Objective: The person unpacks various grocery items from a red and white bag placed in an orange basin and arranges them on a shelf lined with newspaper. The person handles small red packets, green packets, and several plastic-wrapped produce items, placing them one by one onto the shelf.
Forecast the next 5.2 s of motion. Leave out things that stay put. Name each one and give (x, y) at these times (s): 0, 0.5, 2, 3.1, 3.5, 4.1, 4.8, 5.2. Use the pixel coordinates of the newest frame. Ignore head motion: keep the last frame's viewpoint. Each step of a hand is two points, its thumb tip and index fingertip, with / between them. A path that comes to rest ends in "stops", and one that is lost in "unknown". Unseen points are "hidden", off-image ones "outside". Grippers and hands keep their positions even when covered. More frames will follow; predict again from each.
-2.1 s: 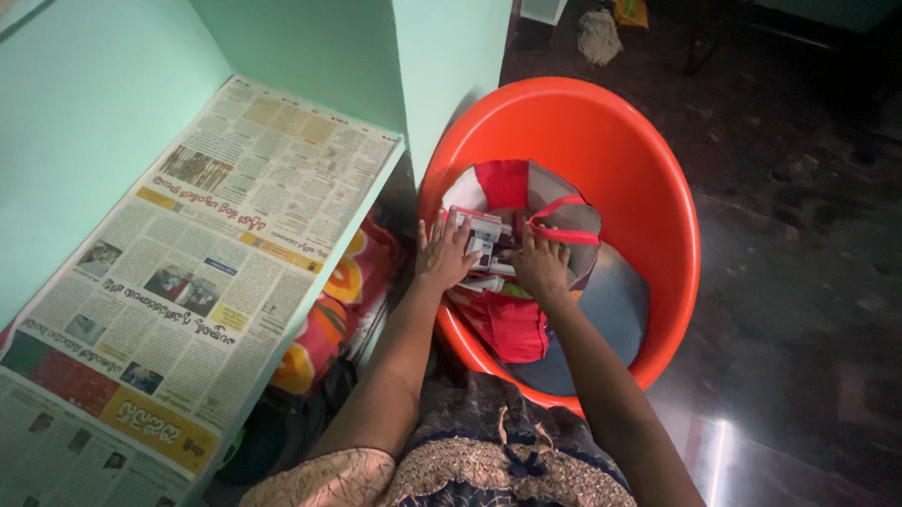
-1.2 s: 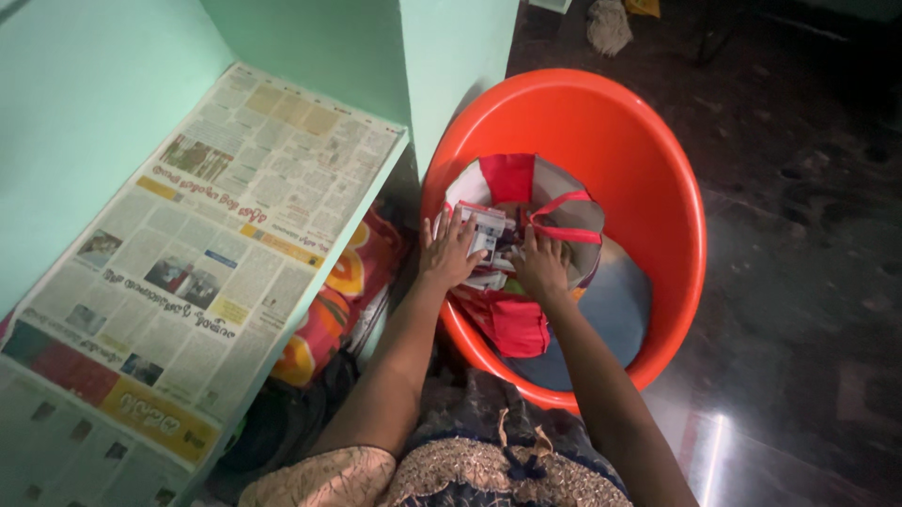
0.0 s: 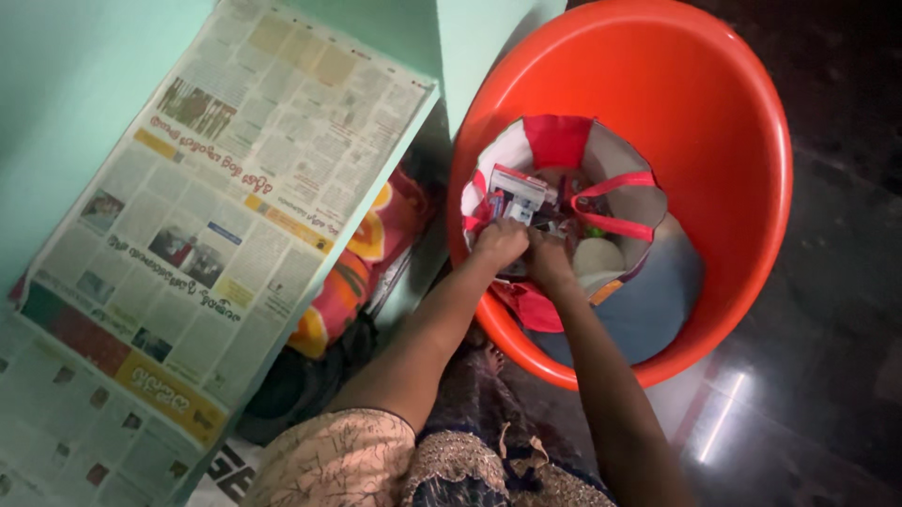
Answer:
red Surf Excel soap packet: (519, 210) (515, 225) outside outside outside outside outside outside
left hand: (517, 235)/(514, 231) (508, 210)/(506, 198) outside outside outside outside outside outside
right hand: (526, 248)/(526, 232) (522, 232)/(528, 199) outside outside outside outside outside outside

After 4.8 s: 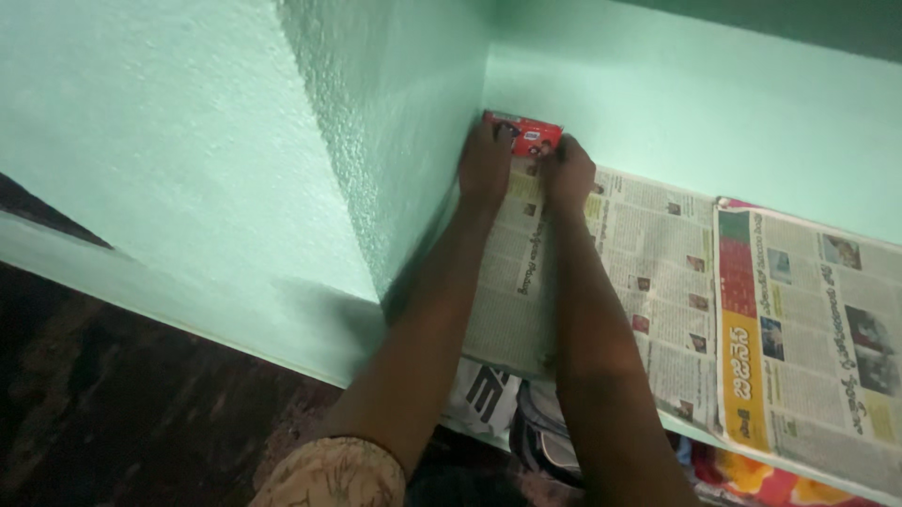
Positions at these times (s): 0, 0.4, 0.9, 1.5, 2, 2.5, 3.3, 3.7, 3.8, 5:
red Surf Excel soap packet: (523, 135) (446, 193) stops
red Surf Excel soap packet: hidden hidden hidden outside outside outside (462, 221) (443, 207) (438, 205) (409, 270)
left hand: (501, 130)/(489, 117) (496, 141)/(492, 143) (717, 414)/(733, 409) outside outside outside (430, 208)/(429, 193) (436, 234)/(423, 195) (433, 230)/(415, 188) outside
right hand: (547, 146)/(549, 150) (539, 167)/(553, 151) (697, 411)/(702, 395) outside outside outside (489, 231)/(508, 210) (459, 222)/(482, 195) (465, 231)/(481, 196) outside

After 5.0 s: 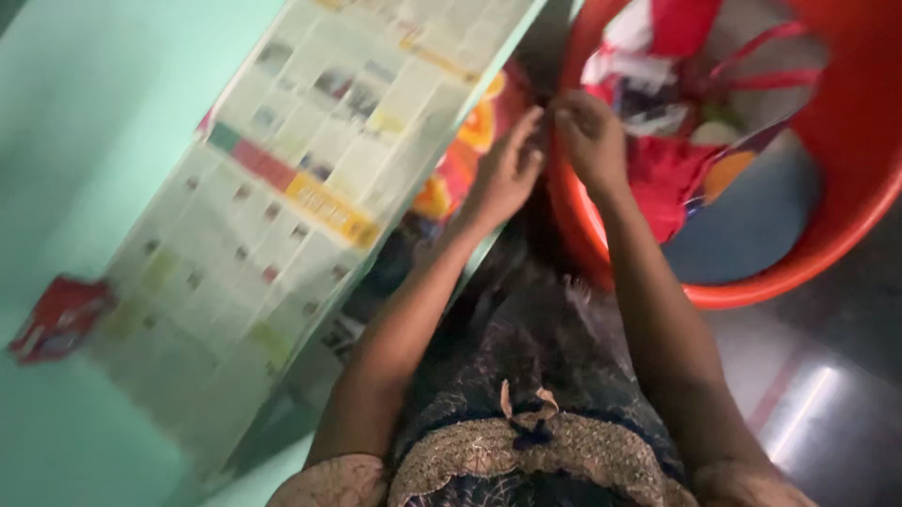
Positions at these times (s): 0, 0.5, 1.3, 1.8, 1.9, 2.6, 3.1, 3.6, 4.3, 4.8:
red Surf Excel soap packet: hidden (634, 60) (657, 22) (446, 125) (395, 173) (197, 331) (178, 319) (156, 306) stops
left hand: (536, 150)/(533, 107) (634, 82)/(648, 64) (635, 55)/(639, 9) (425, 158)/(391, 128) (364, 198)/(340, 183) (231, 340)/(200, 335) (227, 349)/(211, 346) (200, 299)/(179, 287) (566, 132)/(574, 116) (590, 119)/(592, 111)
right hand: (565, 117)/(563, 107) (662, 77)/(663, 72) (689, 21)/(670, 19) (471, 116)/(465, 111) (415, 163)/(410, 156) (224, 314)/(218, 304) (240, 327)/(238, 326) (273, 298)/(251, 282) (577, 112)/(575, 97) (619, 110)/(614, 97)

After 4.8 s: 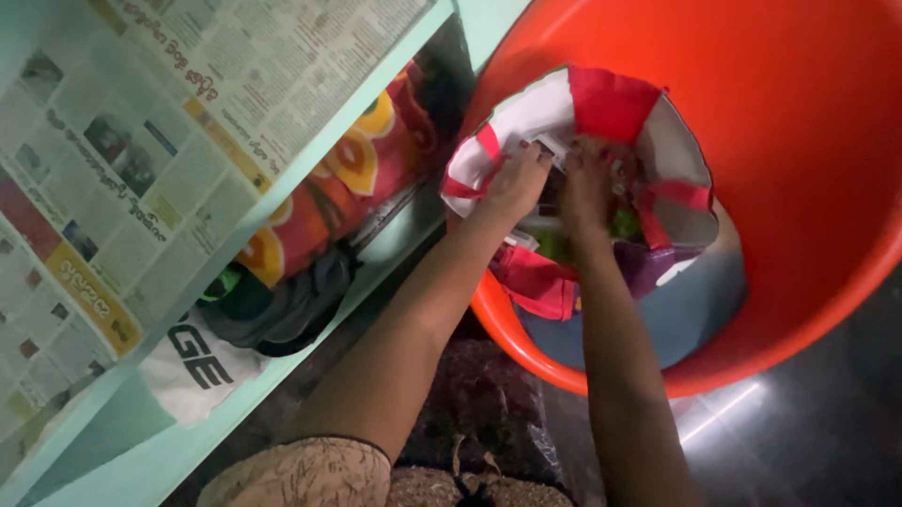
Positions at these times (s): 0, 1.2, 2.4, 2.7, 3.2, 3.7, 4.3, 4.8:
red Surf Excel soap packet: (552, 152) (210, 189) hidden hidden hidden outside stops
left hand: (538, 171)/(542, 161) (73, 227)/(60, 183) outside outside outside (9, 243)/outside (502, 207)/(513, 192) (487, 191)/(484, 178)
right hand: (571, 171)/(570, 155) (120, 259)/(118, 220) outside outside outside (91, 312)/(58, 290) (536, 208)/(537, 195) (534, 206)/(538, 193)

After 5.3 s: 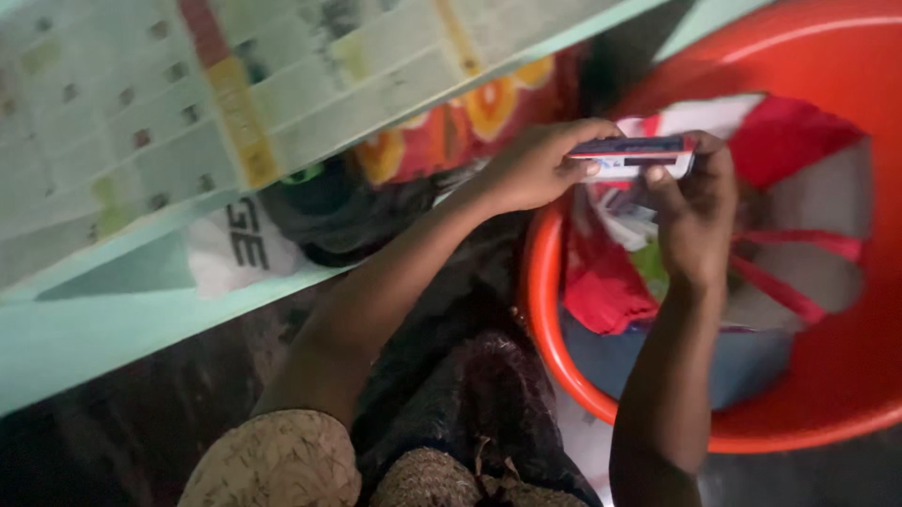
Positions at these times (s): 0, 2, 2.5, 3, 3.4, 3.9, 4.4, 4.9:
red Surf Excel soap packet: (631, 158) hidden hidden hidden outside stops

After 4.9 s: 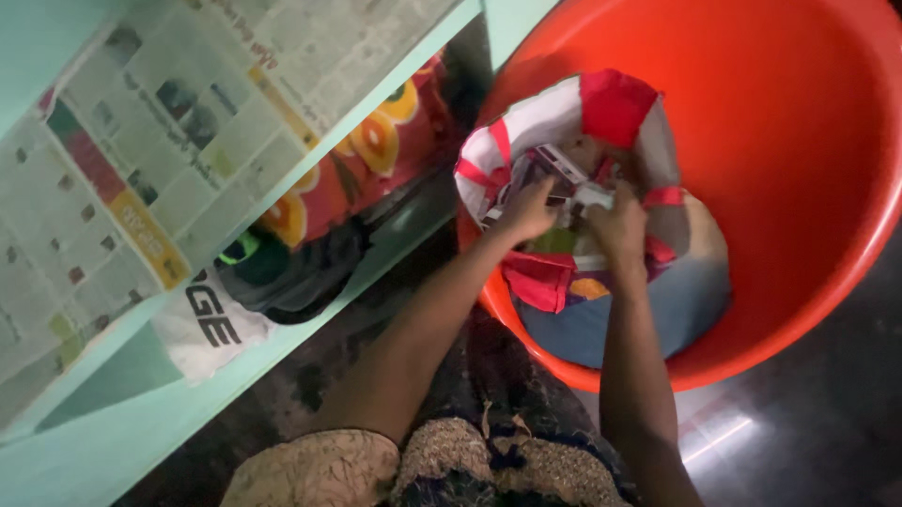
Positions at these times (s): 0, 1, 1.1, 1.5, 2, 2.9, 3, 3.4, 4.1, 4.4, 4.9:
red Surf Excel soap packet: (586, 199) (95, 318) (64, 343) outside outside outside outside outside hidden hidden hidden
red Surf Excel soap packet: (561, 165) (561, 165) (561, 165) (561, 165) (561, 165) (561, 165) (561, 165) (561, 165) (561, 165) (578, 210) (598, 229)
left hand: (553, 207)/(553, 181) (103, 308)/(109, 275) (68, 320)/(59, 280) outside (13, 270)/outside outside outside (34, 297)/(8, 295) (575, 215)/(580, 208) (559, 204)/(563, 194) (567, 191)/(574, 187)
right hand: (594, 204)/(602, 186) (174, 285)/(162, 265) (115, 313)/(106, 277) (6, 258)/(2, 225) (11, 238)/outside outside (19, 259)/outside (103, 332)/(60, 299) (600, 221)/(600, 207) (594, 218)/(601, 187) (624, 223)/(611, 218)

